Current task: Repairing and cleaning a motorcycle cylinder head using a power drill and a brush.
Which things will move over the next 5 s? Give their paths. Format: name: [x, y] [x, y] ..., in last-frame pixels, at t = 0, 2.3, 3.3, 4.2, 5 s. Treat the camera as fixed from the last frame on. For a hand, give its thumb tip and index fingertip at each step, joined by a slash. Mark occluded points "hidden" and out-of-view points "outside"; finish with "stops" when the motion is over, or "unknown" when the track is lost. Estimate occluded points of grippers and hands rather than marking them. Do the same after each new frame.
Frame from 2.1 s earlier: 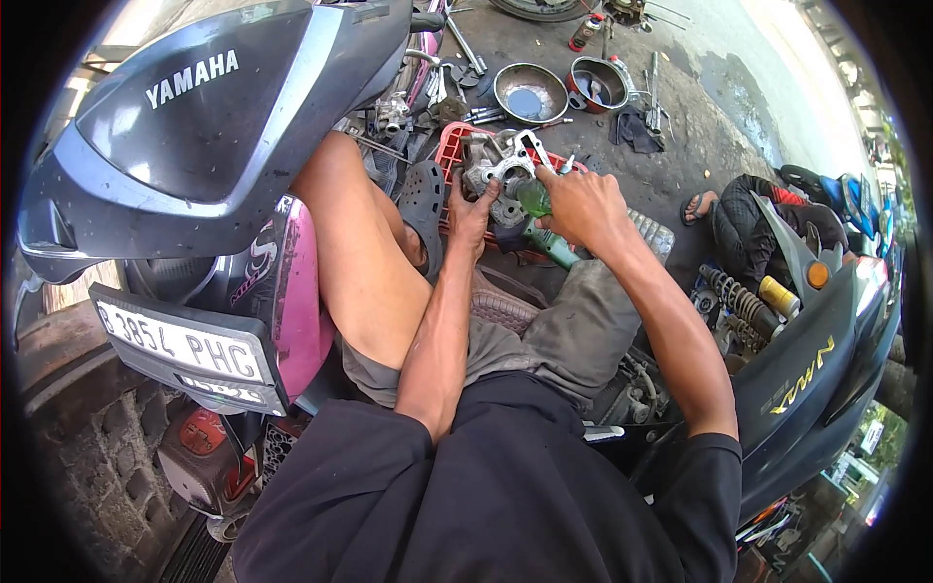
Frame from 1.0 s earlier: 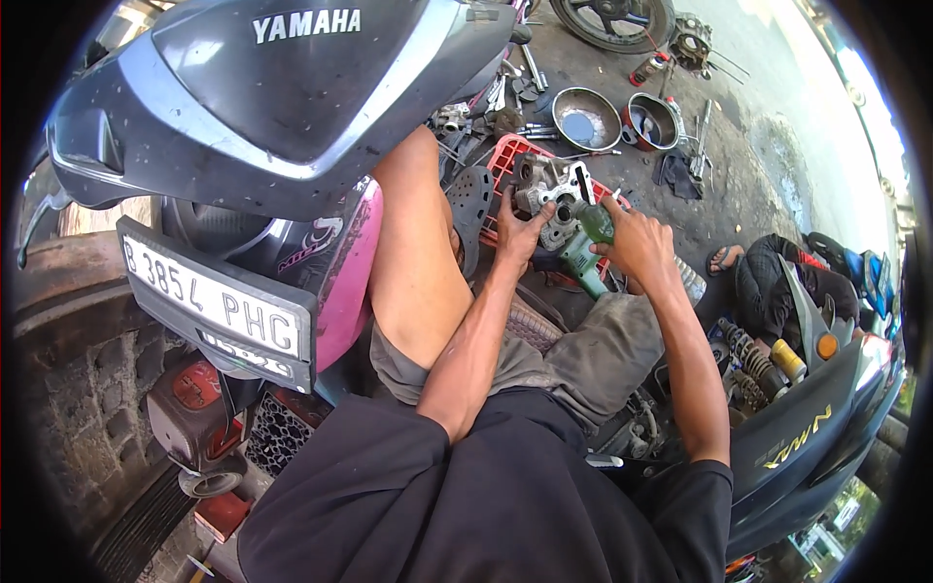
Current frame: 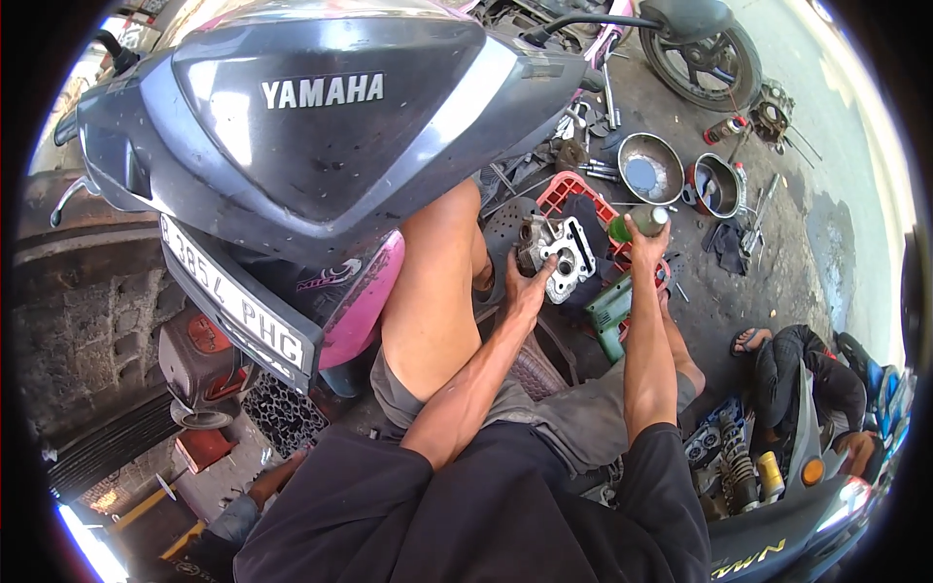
silver metal cylinder head: [557, 254] [563, 251] [586, 264] [592, 263] [590, 271]
plastic bottle of green liquid: [637, 226] [627, 208] stops
black cloth rag: [595, 270] [610, 286] [612, 292] [593, 306] [625, 331]
left hand: [555, 255]/[520, 244] [559, 255]/[526, 239] [587, 276]/[566, 247] [592, 290]/[563, 237] [579, 271]/[567, 237]
right hand: [623, 216]/[655, 208] [609, 281]/[618, 271] [592, 320]/[601, 290] [583, 317]/[594, 284] [648, 343]/[641, 333]

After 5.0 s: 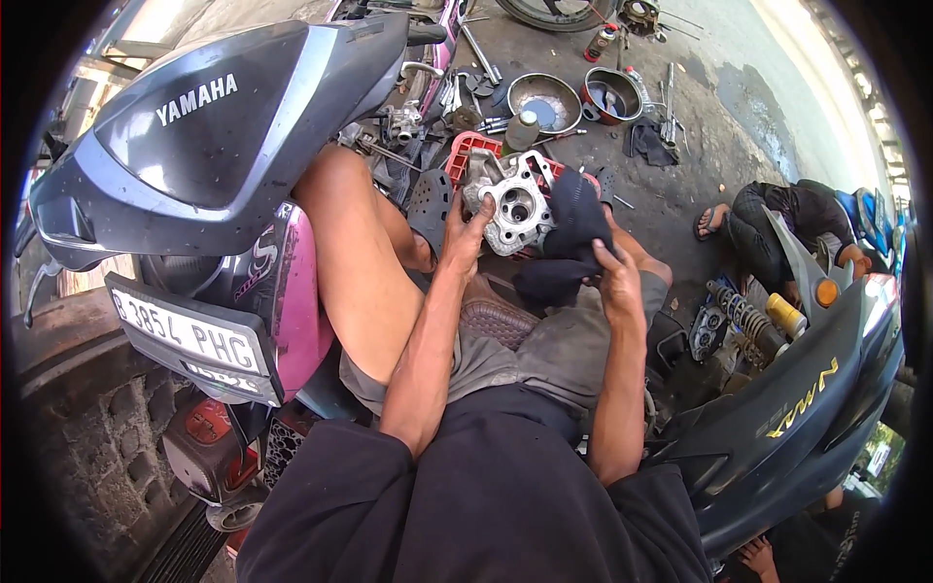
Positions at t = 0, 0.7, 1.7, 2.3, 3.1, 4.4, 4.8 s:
silver metal cylinder head: [510, 200] [526, 207] [529, 197] [513, 190] [508, 188] [530, 191] [550, 209]
black cloth rag: [570, 240] [594, 257] [573, 276] [568, 275] [555, 219] [571, 258] [532, 282]
left hand: [496, 200]/[479, 182] [496, 202]/[491, 185] [501, 212]/[475, 177] [457, 191]/[507, 184] [458, 191]/[504, 186] [527, 223]/[489, 169] [548, 247]/[515, 180]
right hand: [596, 240]/[586, 236] [608, 254]/[616, 245] [592, 259]/[585, 247] [596, 259]/[603, 250] [545, 250]/[552, 239] [561, 271]/[581, 237] [536, 268]/[535, 251]

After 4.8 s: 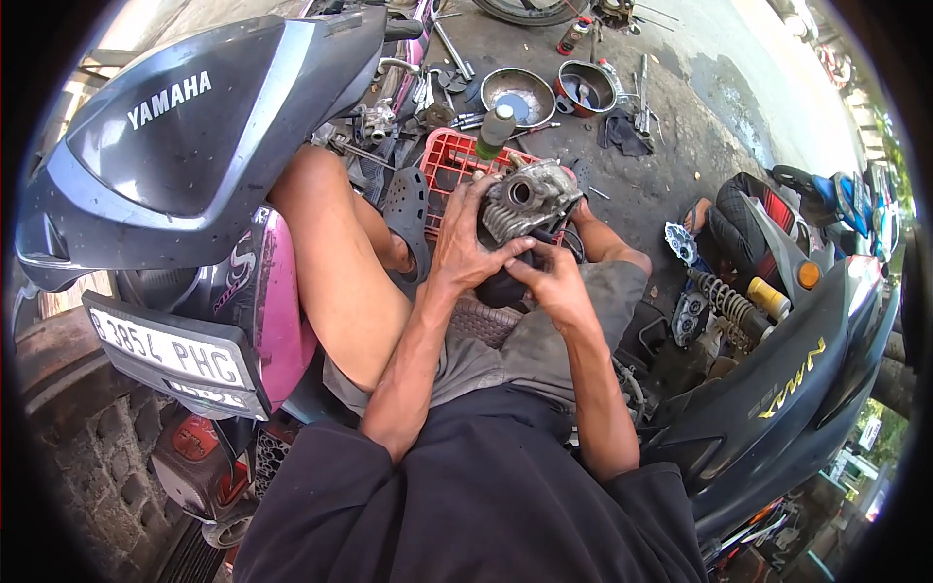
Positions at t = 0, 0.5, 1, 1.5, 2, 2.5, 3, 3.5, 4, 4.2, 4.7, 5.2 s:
silver metal cylinder head: [531, 203] [522, 208] [525, 206] [530, 213] [527, 238] [543, 260] [550, 245] [560, 255] [578, 263] [580, 267] [573, 267] [587, 284]
black cloth rag: [515, 277] [533, 270] [590, 269] [588, 283] [612, 267] [629, 285] hidden hidden hidden hidden hidden hidden
left hand: [529, 241]/[494, 175] [517, 226]/[487, 187] [464, 186]/[498, 180] [454, 194]/[496, 183] [429, 216]/[480, 189] [468, 256]/[506, 205] [515, 215]/[526, 202] [557, 246]/[505, 198] [576, 296]/[541, 207] [569, 298]/[544, 207] [549, 297]/[532, 199] [562, 347]/[559, 221]
right hand: [518, 263]/[516, 245] [546, 284]/[536, 259] [617, 267]/[618, 238] [610, 267]/[613, 238] [602, 273]/[606, 243] [615, 289]/[615, 245] [609, 285]/[602, 253] [589, 275]/[574, 253] [604, 282]/[581, 255] [612, 287]/[586, 256] [622, 299]/[595, 256] [629, 214]/[595, 211]

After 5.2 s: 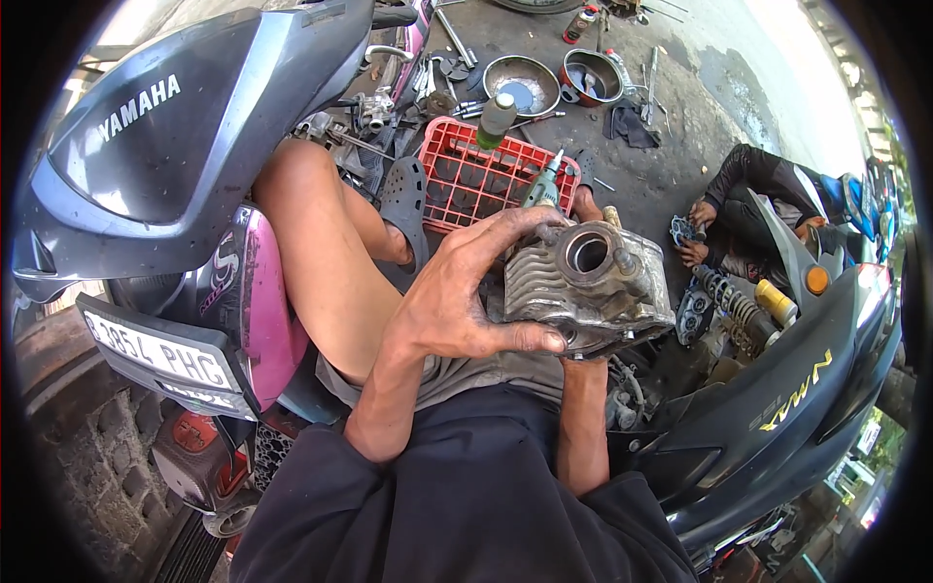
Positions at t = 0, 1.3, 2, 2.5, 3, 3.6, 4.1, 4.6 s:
silver metal cylinder head: [586, 287] [509, 231] [503, 218] [506, 224] [507, 228] [505, 220] stops
black cloth rag: hidden [545, 295] [572, 262] [581, 282] [567, 278] [589, 317] [534, 339] [544, 317]
left hand: [555, 356]/[556, 220] [446, 221]/[475, 208] [455, 214]/[488, 207] [474, 225]/[475, 207] [481, 228]/[478, 206] [454, 216]/[486, 205] [454, 219]/[484, 206] [437, 209]/[486, 194]
right hand: [633, 212]/[598, 207] [574, 267]/[566, 246] [605, 267]/[596, 248] [625, 277]/[618, 251] [597, 277]/[595, 249] [662, 301]/[620, 270] [583, 371]/[568, 268] [547, 325]/[580, 304]

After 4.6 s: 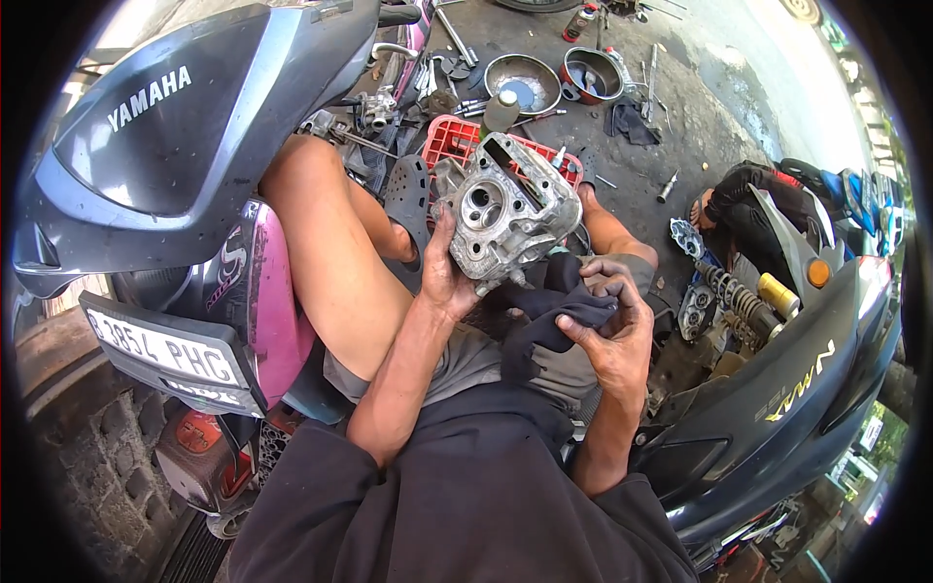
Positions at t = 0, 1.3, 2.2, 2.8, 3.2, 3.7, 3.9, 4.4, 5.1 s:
silver metal cylinder head: [510, 208] [518, 222] [528, 211] [531, 215] [532, 224] [528, 221] [524, 217] [504, 210] [516, 220]
black cloth rag: [551, 310] [622, 281] [545, 254] [555, 253] [562, 257] [556, 254] [565, 252] [534, 248] [548, 252]
left hand: [443, 204]/[491, 190] [479, 224]/[487, 207] [531, 258]/[489, 199] [529, 259]/[493, 204] [542, 272]/[499, 207] [537, 269]/[502, 210] [533, 266]/[496, 206] [513, 254]/[471, 202] [530, 264]/[497, 210]
right hand: [554, 317]/[587, 297] [654, 304]/[666, 258] [552, 252]/[568, 229] [561, 247]/[569, 240] [569, 244]/[585, 237] [553, 237]/[570, 231] [586, 223]/[596, 216] [534, 221]/[551, 207] [542, 231]/[557, 221]

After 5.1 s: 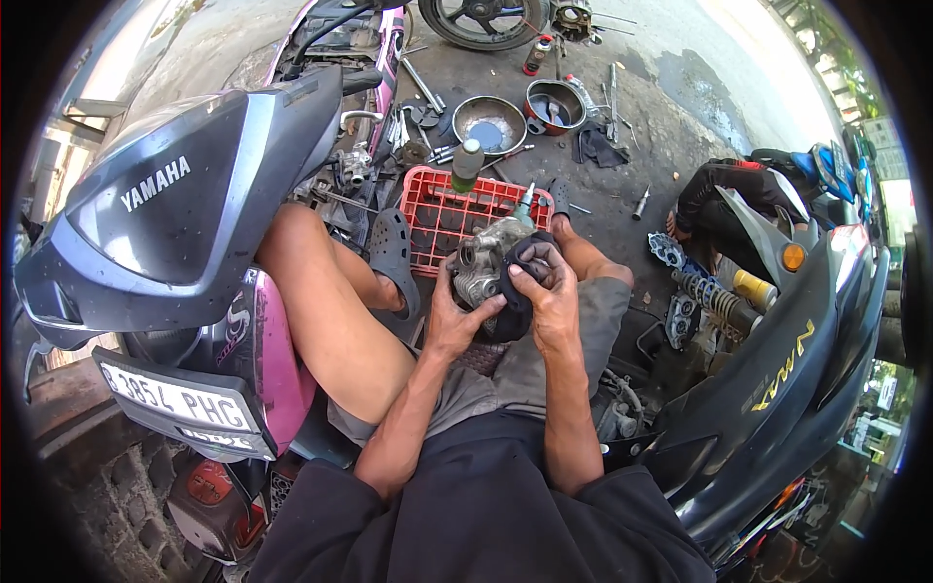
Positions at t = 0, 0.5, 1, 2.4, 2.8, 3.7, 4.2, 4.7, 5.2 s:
silver metal cylinder head: [488, 262] [495, 270] [509, 287] [487, 258] [482, 271] [449, 267] [446, 270] [427, 170] [420, 170]
plastic bottle of green liquid: [466, 165] [466, 165] [466, 165] [466, 165] [466, 165] [466, 165] [470, 166] [522, 167] [495, 194]
black cloth rag: [519, 289] [580, 304] [594, 304] [544, 302] [536, 297] [503, 232] [496, 227] stops
left hand: [505, 301]/[470, 254] [456, 272]/[475, 259] [451, 284]/[487, 271] [499, 298]/[451, 248] [496, 306]/[458, 255] [467, 295]/[423, 259] [468, 295]/[422, 264] [453, 203]/[413, 167] [428, 207]/[430, 160]
right hand: [511, 270]/[524, 258] [632, 301]/[639, 282] [637, 302]/[646, 285] [604, 303]/[615, 286] [555, 314]/[593, 265] [490, 218]/[513, 196] [452, 183]/[477, 162] [500, 191]/[524, 168] [515, 226]/[525, 184]

